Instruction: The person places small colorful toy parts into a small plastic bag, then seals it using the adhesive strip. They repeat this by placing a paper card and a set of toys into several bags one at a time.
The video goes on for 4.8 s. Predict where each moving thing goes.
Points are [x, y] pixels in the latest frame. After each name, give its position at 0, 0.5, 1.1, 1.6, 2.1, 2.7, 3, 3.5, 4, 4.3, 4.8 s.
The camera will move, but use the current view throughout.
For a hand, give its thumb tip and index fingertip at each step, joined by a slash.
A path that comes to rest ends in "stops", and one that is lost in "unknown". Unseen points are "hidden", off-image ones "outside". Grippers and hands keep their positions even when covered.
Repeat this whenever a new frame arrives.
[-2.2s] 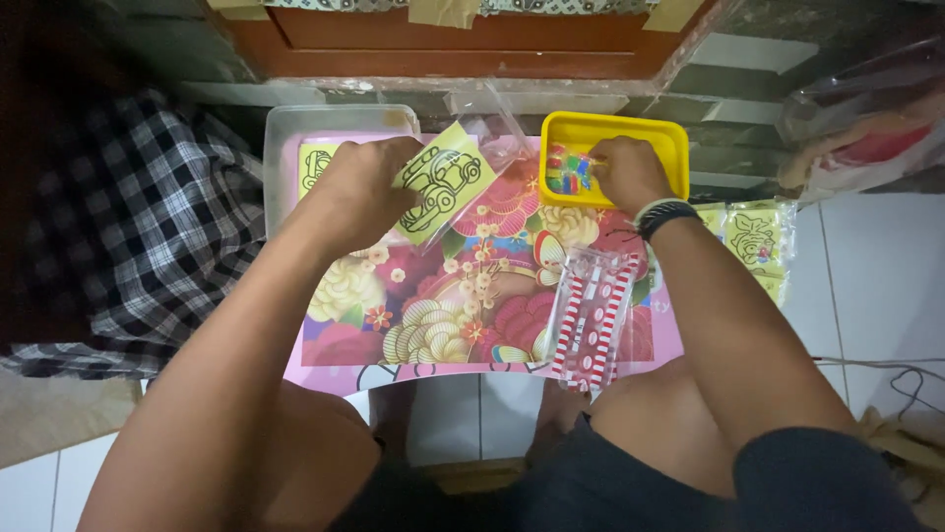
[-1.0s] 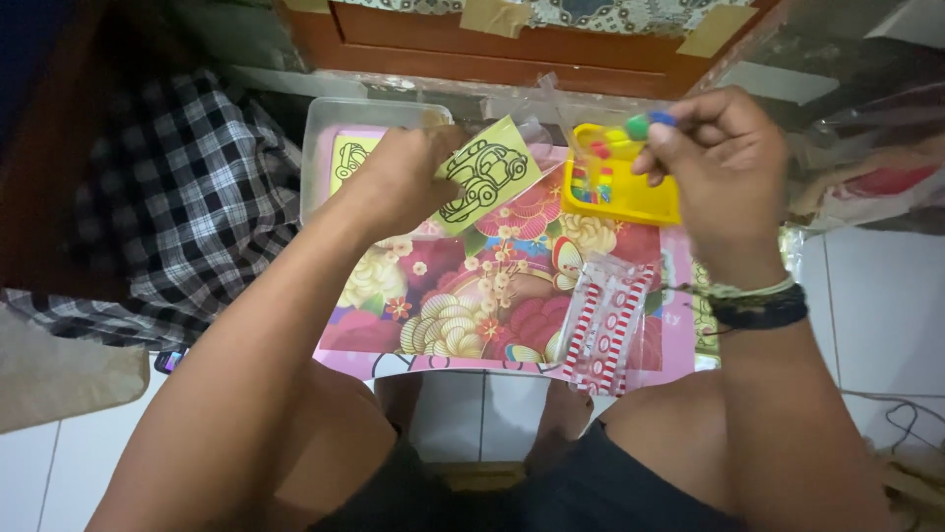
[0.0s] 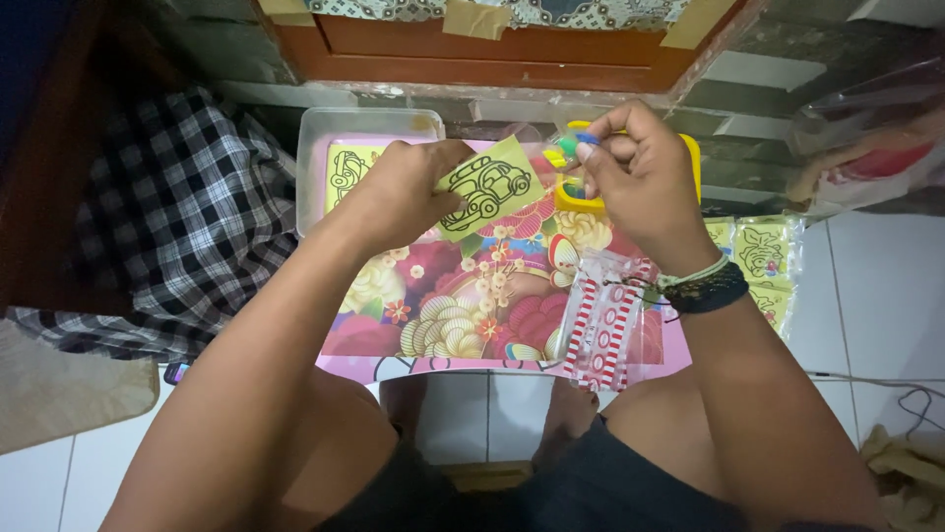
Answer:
clear plastic bag with yellow car card: [489, 188] [491, 187] [494, 193] [499, 196] [495, 194] [497, 172] [498, 171] [500, 172] [508, 124] [522, 156] [528, 149]
strip of colorful toy parts: [567, 148] [569, 164] [529, 185] [527, 190] [523, 200] [527, 181] [528, 180] [502, 184] [503, 141] [511, 168] [540, 177]
left hand: [450, 205]/[465, 161] [456, 209]/[468, 172] [465, 215]/[476, 176] [467, 216]/[479, 183] [470, 213]/[482, 175] [475, 196]/[476, 166] [478, 195]/[473, 168] [475, 193]/[473, 165] [471, 141]/[464, 118] [480, 142]/[480, 113] [479, 121]/[487, 106]
right hand: [587, 155]/[593, 142] [588, 165]/[590, 145] [553, 192]/[550, 176] [560, 185]/[556, 166] [556, 194]/[549, 180] [552, 174]/[547, 158] [559, 161]/[555, 160] [547, 164]/[549, 151] [597, 153]/[603, 144] [559, 202]/[555, 153] [555, 205]/[547, 148]

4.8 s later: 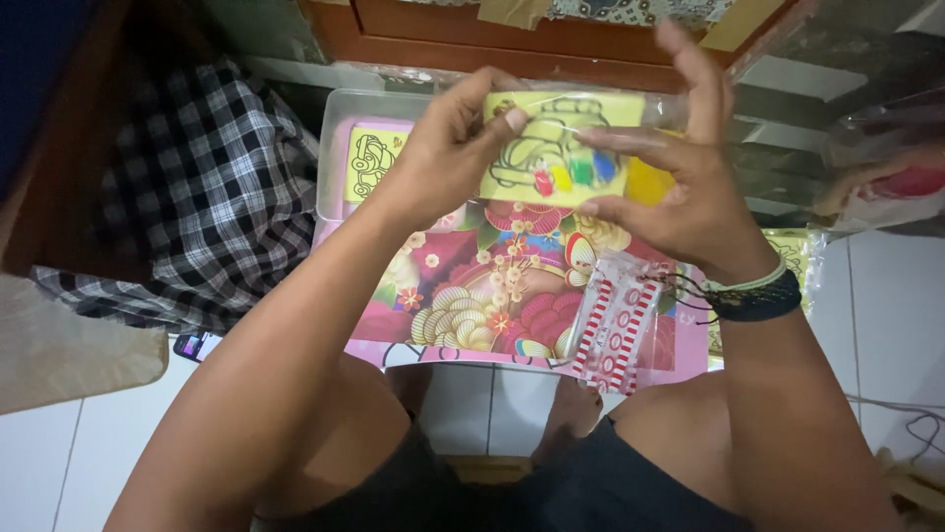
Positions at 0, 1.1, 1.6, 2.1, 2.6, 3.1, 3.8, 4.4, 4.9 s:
clear plastic bag with yellow car card: [564, 145] [553, 115] [534, 123] [502, 98] [472, 111] [467, 111] [500, 108] [519, 107] [536, 141]
strip of colorful toy parts: [574, 174] [549, 156] hidden hidden hidden hidden hidden hidden hidden
thin wooden stick: hidden hidden hidden hidden hidden hidden [576, 111] [574, 123] [557, 152]
left hand: [517, 113]/[526, 99] [539, 191]/[498, 26] [525, 192]/[526, 58] [470, 111]/[483, 55] [456, 114]/[454, 62] [444, 123]/[446, 67] [481, 148]/[488, 62] [507, 157]/[503, 75] [517, 192]/[532, 109]
right hand: [586, 204]/[584, 145] [581, 143]/[585, 132] [557, 158]/[557, 148] [599, 124]/[589, 111] [556, 168]/[549, 159] [561, 161]/[550, 146] [616, 120]/[624, 100] [614, 133]/[625, 115] [574, 158]/[571, 141]

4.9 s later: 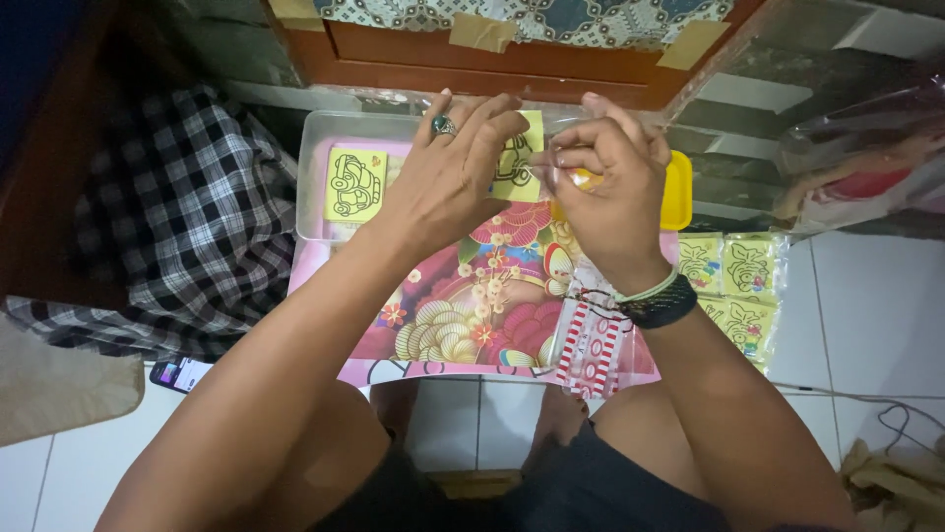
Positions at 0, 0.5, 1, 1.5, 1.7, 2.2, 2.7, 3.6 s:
clear plastic bag with yellow car card: [520, 155] [514, 129] [520, 169] [520, 186] [523, 186] [532, 179] [535, 183] [514, 183]
strip of colorful toy parts: hidden [489, 168] [515, 192] [541, 217] [544, 223] [546, 222] [550, 224] [536, 204]
left hand: [503, 205]/[515, 125] [520, 191]/[497, 85] [531, 213]/[490, 62] [520, 156]/[519, 148] [519, 150]/[521, 153] [506, 147]/[483, 54] [500, 158]/[534, 144] [492, 167]/[508, 143]
right hand: [557, 171]/[553, 155] [576, 154]/[609, 115] [576, 173]/[574, 164] [570, 159]/[573, 157] [571, 155]/[572, 148] [586, 152]/[579, 155] [617, 121]/[587, 142] [567, 173]/[565, 151]

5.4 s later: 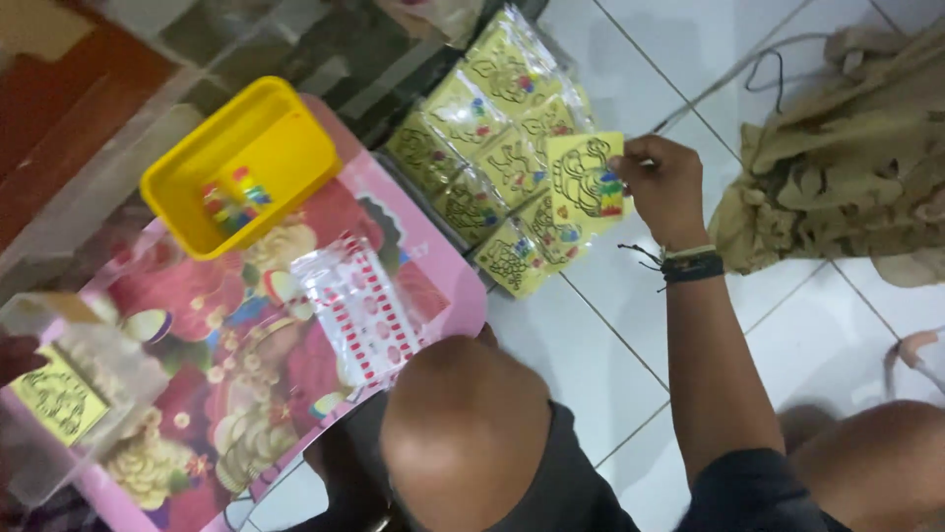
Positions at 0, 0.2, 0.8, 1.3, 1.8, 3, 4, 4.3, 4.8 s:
clear plastic bag with yellow car card: [586, 176] [606, 196] [585, 200] [598, 180] hidden hidden hidden hidden hidden
strip of colorful toy parts: [610, 191] [628, 202] hidden hidden hidden hidden hidden hidden hidden
empty clear plastic bag: hidden hidden hidden hidden hidden [347, 232] [165, 183] outside outside
red-and-white striped pack of bags: [359, 313] [359, 313] [359, 313] [359, 313] [359, 313] [368, 299] [355, 276] [340, 306] [340, 306]
right hand: [615, 162]/[622, 161] [630, 180]/[635, 176] [601, 178]/[605, 176] [606, 151]/[610, 149] [287, 140]/[279, 128] [333, 205]/[332, 208] [181, 99]/[157, 98] [46, 219]/[39, 210] [2, 255]/outside

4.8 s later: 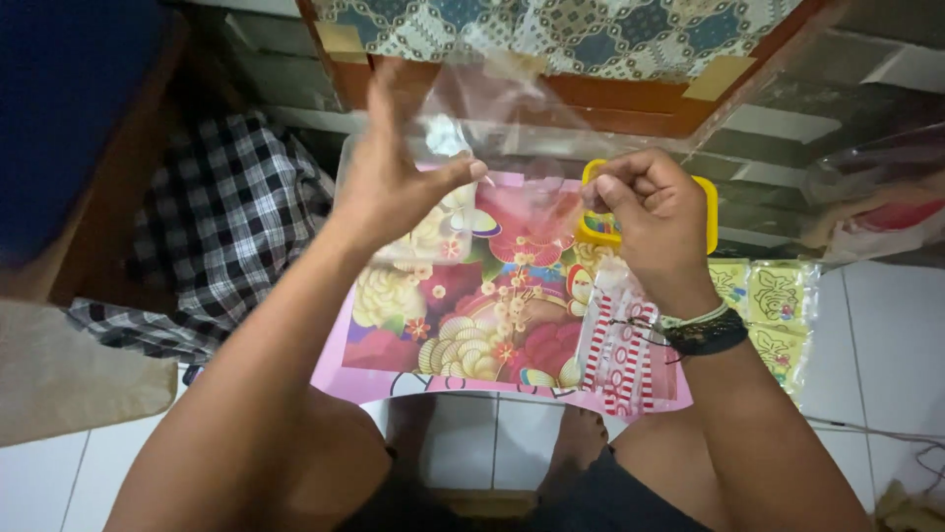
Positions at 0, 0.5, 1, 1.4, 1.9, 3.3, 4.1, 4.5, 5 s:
empty clear plastic bag: [509, 126] [523, 216] [526, 204] [521, 226] [519, 225] [321, 209] [318, 208] [340, 195] [402, 177]
yellow card with car drawing: [384, 205] [384, 205] [384, 205] [384, 205] [384, 205] [384, 205] [384, 205] [445, 181] [569, 133]
left hand: [479, 160]/[417, 76] [508, 253]/[519, 247] [507, 229]/[502, 209] [525, 268]/[531, 174] [485, 206]/[503, 175] [284, 201]/[291, 193] [277, 196]/[288, 185] [292, 190]/[302, 179] [358, 182]/[377, 164]
right hand: [609, 177]/[609, 170] [540, 223]/[539, 199] [545, 223]/[545, 210] [557, 237]/[537, 229] [556, 240]/[535, 219] [398, 230]/[386, 200] [410, 211]/[407, 208] [421, 187]/[419, 188] [607, 150]/[618, 132]

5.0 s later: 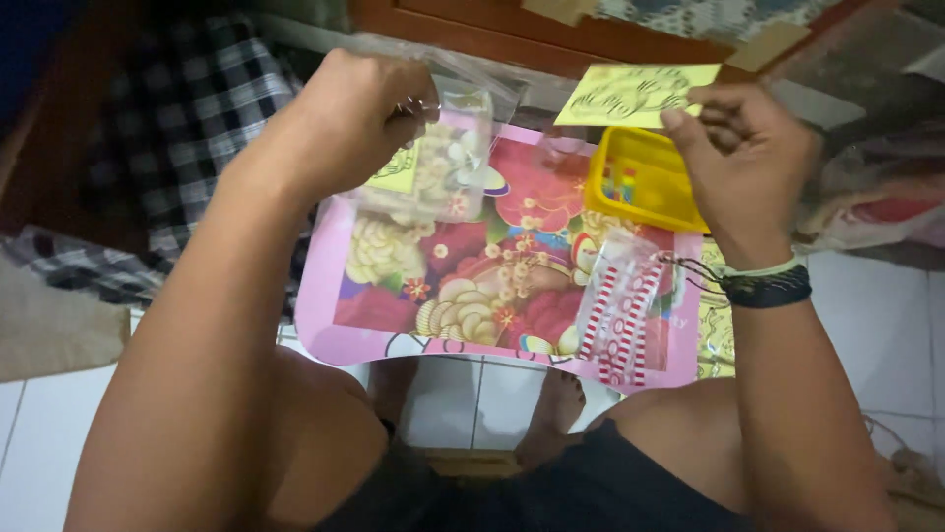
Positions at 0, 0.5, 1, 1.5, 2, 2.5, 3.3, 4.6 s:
empty clear plastic bag: [450, 126] [508, 145] [503, 135] [503, 167] [524, 211] [543, 209] [554, 214] [552, 217]
yellow card with car drawing: [638, 95] [689, 91] [651, 95] [651, 100] [610, 139] [628, 151] [655, 139] [563, 217]
left hand: [401, 126]/[424, 107] [466, 147]/[486, 126] [467, 145]/[487, 121] [487, 162]/[503, 147] [542, 161]/[514, 168] [547, 171]/[546, 165] [543, 193]/[550, 166] [553, 203]/[589, 146]
right hand: [671, 119]/[687, 99] [746, 133]/[765, 132] [706, 144]/[725, 131] [703, 138]/[717, 132] [659, 159]/[669, 152] [661, 160]/[684, 165] [703, 161]/[735, 163] [611, 217]/[627, 221]

